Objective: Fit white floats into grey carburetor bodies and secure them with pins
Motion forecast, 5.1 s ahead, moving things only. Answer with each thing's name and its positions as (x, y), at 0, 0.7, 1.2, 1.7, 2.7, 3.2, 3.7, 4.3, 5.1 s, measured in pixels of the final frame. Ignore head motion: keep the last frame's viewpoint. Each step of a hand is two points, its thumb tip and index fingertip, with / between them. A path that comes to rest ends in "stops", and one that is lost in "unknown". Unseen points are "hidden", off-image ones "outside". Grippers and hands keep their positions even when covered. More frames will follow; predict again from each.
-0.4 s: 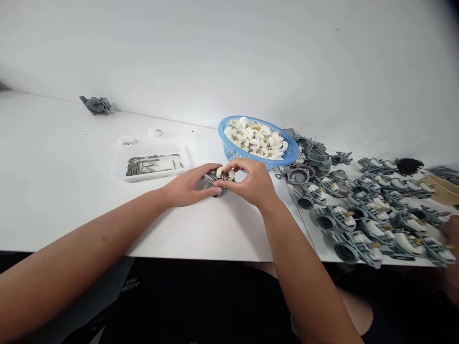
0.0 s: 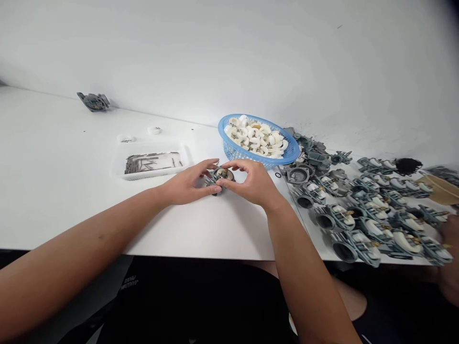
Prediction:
white plastic float: (224, 174) (222, 175) (223, 176) (222, 177) (215, 177) (208, 177) (214, 176) (221, 176) (222, 176)
left hand: (219, 190)/(219, 160) (220, 189)/(222, 168) (221, 189)/(222, 172) (223, 192)/(225, 168) (220, 192)/(218, 173) (216, 191)/(213, 174) (217, 189)/(212, 174) (221, 183)/(219, 178) (221, 185)/(216, 172)
right hand: (219, 180)/(221, 168) (227, 180)/(226, 175) (227, 184)/(230, 172) (228, 186)/(227, 172) (218, 198)/(214, 172) (216, 186)/(218, 174) (220, 186)/(226, 177) (224, 188)/(229, 181) (226, 187)/(227, 173)

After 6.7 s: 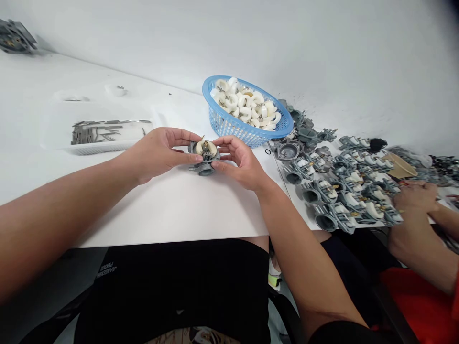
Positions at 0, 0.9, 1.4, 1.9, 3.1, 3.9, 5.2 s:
white plastic float: (206, 148) (202, 147) (200, 147) (200, 147) (200, 148) (197, 148) (197, 142)
right hand: (212, 164)/(212, 145) (206, 161)/(207, 142) (204, 166)/(206, 143) (203, 164)/(205, 143) stops

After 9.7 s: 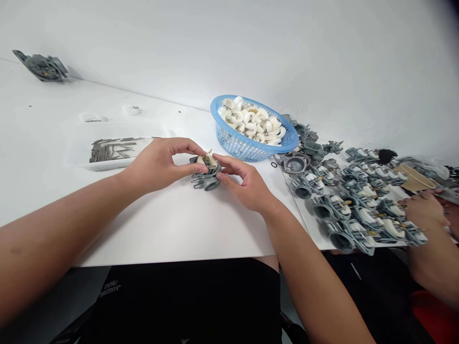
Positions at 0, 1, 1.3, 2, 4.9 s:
left hand: (209, 168)/(205, 158) (208, 174)/(200, 157) (205, 175)/(196, 157) (208, 175)/(194, 153) unknown
right hand: (217, 175)/(211, 154) (212, 179)/(209, 157) (210, 181)/(207, 160) (213, 181)/(212, 158) (137, 147)/(140, 148)

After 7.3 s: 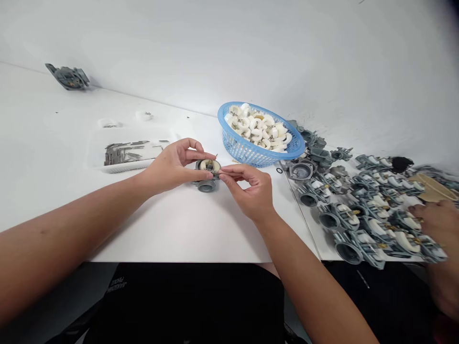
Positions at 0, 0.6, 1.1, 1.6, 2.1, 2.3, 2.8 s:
right hand: (223, 176)/(220, 171) (223, 175)/(223, 170) (222, 177)/(222, 171) (221, 175)/(229, 164) (221, 176)/(227, 168) (221, 176)/(226, 170) (220, 175)/(221, 172)

